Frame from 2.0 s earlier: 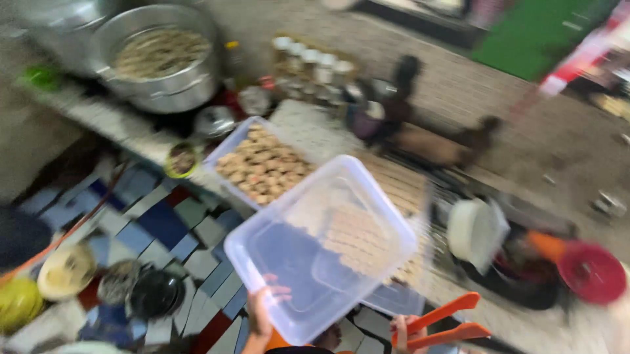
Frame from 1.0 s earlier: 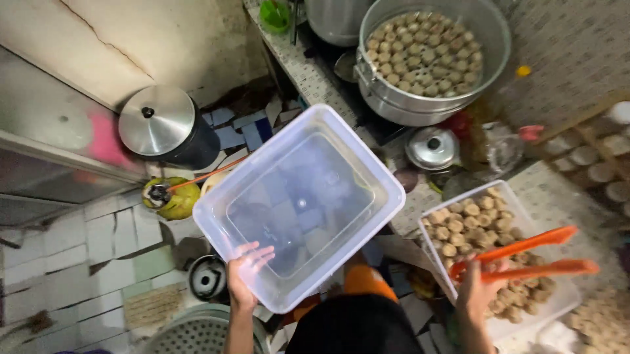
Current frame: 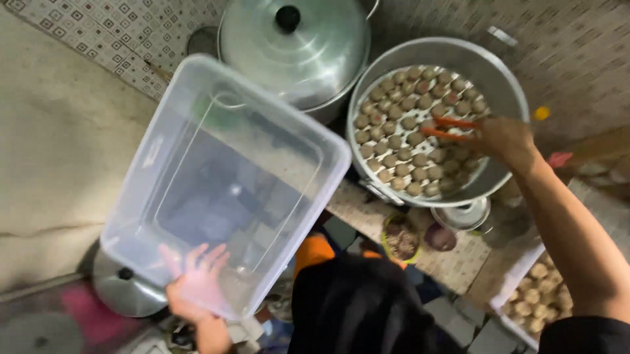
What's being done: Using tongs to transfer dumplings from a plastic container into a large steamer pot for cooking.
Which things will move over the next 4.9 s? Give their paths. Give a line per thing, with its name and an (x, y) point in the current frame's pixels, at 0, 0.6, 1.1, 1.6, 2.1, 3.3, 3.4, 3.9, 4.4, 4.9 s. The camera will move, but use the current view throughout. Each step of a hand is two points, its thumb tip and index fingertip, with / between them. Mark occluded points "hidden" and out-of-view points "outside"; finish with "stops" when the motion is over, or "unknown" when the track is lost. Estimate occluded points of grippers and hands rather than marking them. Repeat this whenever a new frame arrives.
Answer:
clear plastic container: (226, 187) (253, 121) (315, 115) (319, 130) (321, 131) (338, 143) (338, 145) (338, 150) stops
orange tongs: (455, 129) (465, 124) (436, 77) (382, 95) (337, 90) (275, 130) (277, 129) (453, 104) (474, 106) (484, 112)
round beige dumpling: hidden (445, 96) (402, 30) (338, 64) (302, 72) (246, 121) (253, 128) (256, 134) (260, 136) (258, 132)
left hand: (180, 284)/(162, 250) (174, 174)/(169, 139) (247, 159)/(257, 149) (260, 173)/(265, 157) (260, 164)/(265, 158) (261, 171)/(265, 161) (260, 171)/(271, 165) (261, 174)/(272, 171) (260, 177)/(283, 185) (262, 179)/(282, 182)
right hand: (459, 145)/(483, 139) (463, 140)/(471, 146) (439, 117)/(456, 89) (386, 123)/(401, 90) (345, 113)/(357, 91) (294, 150)/(296, 119) (296, 152)/(302, 119) (445, 137)/(469, 118) (472, 129)/(489, 132) (482, 136)/(493, 143)

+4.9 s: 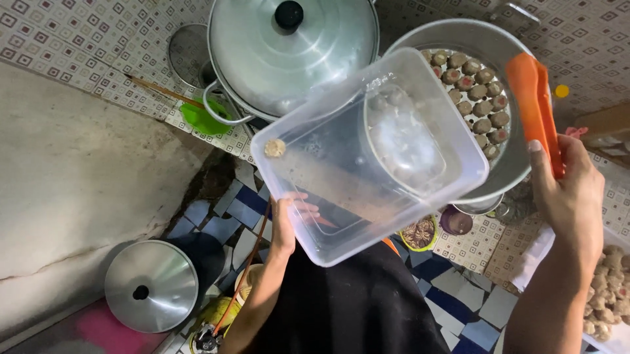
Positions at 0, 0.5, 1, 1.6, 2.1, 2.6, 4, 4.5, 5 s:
clear plastic container: (369, 157) (367, 159) (367, 162) (362, 161) (404, 154) (408, 167) (618, 89) (608, 117) (520, 82)
orange tongs: (535, 113) (527, 127) (497, 131) (561, 116) (369, 149) (333, 146) outside outside outside
round beige dumpling: (275, 148) (276, 151) (278, 148) (267, 142) (297, 124) (305, 127) outside outside outside
left hand: (287, 200)/(307, 198) (285, 198)/(307, 197) (296, 206)/(285, 179) (288, 211)/(290, 186) (319, 202)/(303, 167) (321, 204)/(301, 162) (495, 141)/(501, 77) (466, 165)/(496, 118) (417, 166)/(426, 145)
right hand: (538, 143)/(544, 145) (514, 167)/(531, 155) (487, 167)/(503, 155) (530, 155)/(557, 144) (387, 185)/(396, 139) (356, 179)/(363, 147) outside outside outside

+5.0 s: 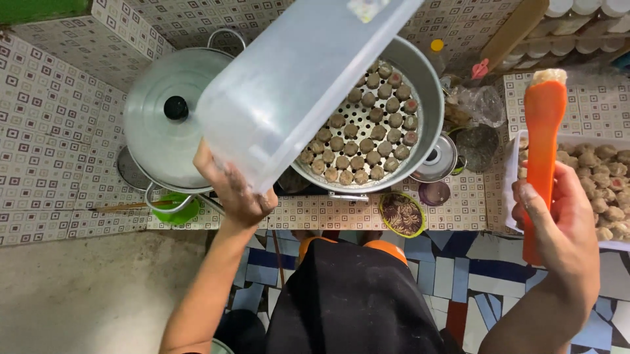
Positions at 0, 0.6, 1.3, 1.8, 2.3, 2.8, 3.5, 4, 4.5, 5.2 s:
clear plastic container: (300, 87) (274, 166) (296, 171) (294, 191) (274, 201) (279, 203) (283, 199) (307, 182) (313, 174) (292, 198)
orange tongs: (541, 162) (380, 141) (239, 188) (264, 122) (381, 114) (378, 121) (380, 119) (299, 135) (262, 171) (358, 70)
round beige dumpling: (549, 77) (341, 95) (209, 192) (213, 200) (194, 209) (200, 209) (205, 203) (221, 194) (227, 189) (211, 204)
round beige dumpling: hidden hidden hidden hidden hidden hidden (366, 114) (260, 132) (240, 176) (222, 191)
left hand: (279, 182)/(245, 170) (236, 243)/(235, 227) (246, 234)/(226, 219) (239, 251)/(242, 233) (219, 267)/(192, 237) (224, 265)/(199, 236) (228, 260)/(202, 230) (249, 241)/(254, 228) (254, 236)/(248, 219) (236, 255)/(232, 232)
right hand: (523, 184)/(524, 168) (389, 182)/(386, 144) (262, 199)/(255, 172) (288, 147)/(288, 120) (384, 126)/(393, 115) (384, 130)/(397, 137) (383, 128)/(389, 121) (314, 155)/(302, 124) (284, 181)/(276, 156) (366, 92)/(381, 79)

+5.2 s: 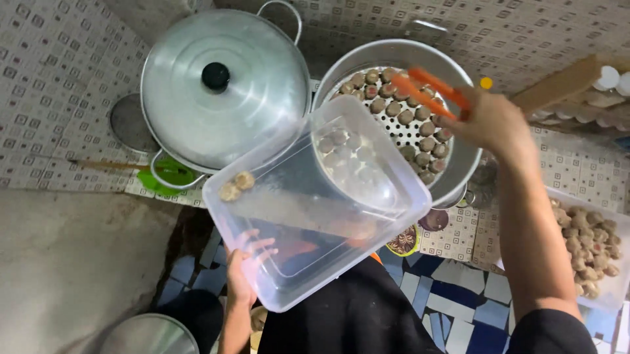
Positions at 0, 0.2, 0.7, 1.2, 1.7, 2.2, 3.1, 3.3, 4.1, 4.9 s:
clear plastic container: (317, 203) (314, 202) (324, 198) (317, 191) (308, 186) (310, 184) (313, 195) (308, 199) (304, 193) (308, 188)
orange tongs: (431, 94) (423, 122) (436, 131) (430, 92) (385, 117) (298, 168) (333, 121) (436, 70) (433, 110) (296, 152)
round beige dumpling: (229, 192) (228, 193) (232, 195) (219, 197) (213, 195) (216, 195) (217, 195) (216, 196) (212, 198) (210, 195)
round beige dumpling: (244, 180) (243, 182) (246, 183) (235, 184) (229, 182) (229, 182) (232, 182) (231, 183) (225, 183) (224, 182)
round beige dumpling: hidden hidden (414, 108) (393, 58) (340, 87) (263, 169) (247, 169) (246, 171) (239, 169) (238, 169)
round beige dumpling: hidden hidden hidden hidden hidden hidden hidden hidden (410, 95) (252, 153)
left hand: (249, 253)/(246, 226) (247, 255)/(251, 233) (253, 250)/(259, 234) (248, 255)/(241, 229) (243, 252)/(239, 226) (246, 246)/(242, 226) (248, 246)/(243, 227) (245, 250)/(246, 227) (242, 254)/(237, 227) (244, 246)/(237, 223)
right hand: (435, 120)/(450, 109) (422, 132)/(447, 134) (431, 137)/(443, 143) (434, 118)/(443, 97) (392, 151)/(393, 113) (315, 183)/(308, 153) (348, 152)/(352, 120) (436, 104)/(452, 86) (433, 122)/(447, 119) (317, 168)/(307, 139)

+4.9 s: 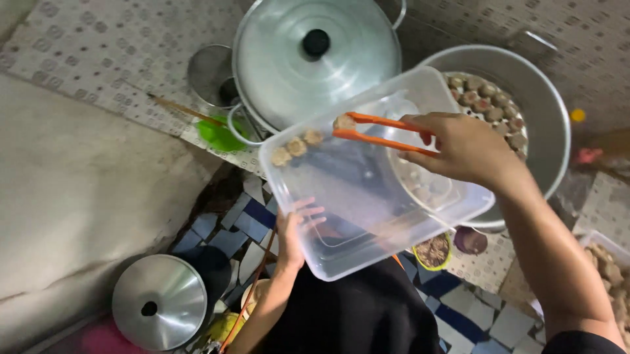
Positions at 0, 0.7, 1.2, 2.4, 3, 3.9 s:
clear plastic container: (375, 174) (369, 177) (358, 180) (376, 178) (373, 182) (361, 184)
orange tongs: (389, 133) (387, 134) (505, 114) (416, 134) (390, 134) (507, 128)
round beige dumpling: (345, 123) (327, 130) (328, 127) (331, 130) stops
red-topped dumpling: hidden hidden (489, 105) (376, 130) (347, 125) (350, 122)
left hand: (301, 213)/(296, 190) (299, 214)/(302, 197) (293, 216)/(284, 186) (300, 212)/(300, 194) (299, 216)/(300, 197) (293, 217)/(285, 185)
right hand: (408, 153)/(403, 123) (407, 152)/(404, 123) (504, 128)/(524, 130) (433, 152)/(433, 123) (408, 150)/(407, 125) (502, 142)/(514, 149)

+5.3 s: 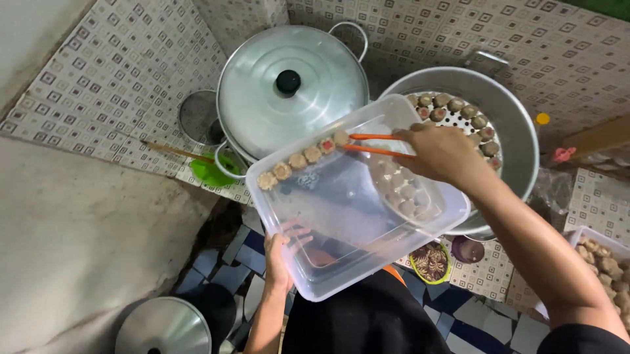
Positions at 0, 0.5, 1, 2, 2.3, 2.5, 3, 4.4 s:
clear plastic container: (356, 198) (344, 198) (343, 200) (356, 200) (356, 201) (354, 201) (346, 199) (357, 198)
orange tongs: (380, 145) (505, 99) (478, 153) (389, 136) (397, 144) (392, 144) (496, 114) (401, 128)
round beige dumpling: hidden hidden (472, 141) (358, 134) stops
left hand: (287, 238)/(292, 219) (281, 238)/(271, 210) (281, 239)/(270, 209) (280, 231)/(286, 216) (286, 238)/(285, 220) (284, 235)/(292, 220) (284, 241)/(297, 224) (290, 236)/(300, 223)
right hand: (391, 159)/(393, 136) (502, 123)/(520, 125) (473, 162)/(488, 177) (405, 154)/(406, 124) (411, 158)/(414, 133) (409, 163)/(413, 132) (493, 127)/(515, 127) (421, 146)/(419, 115)

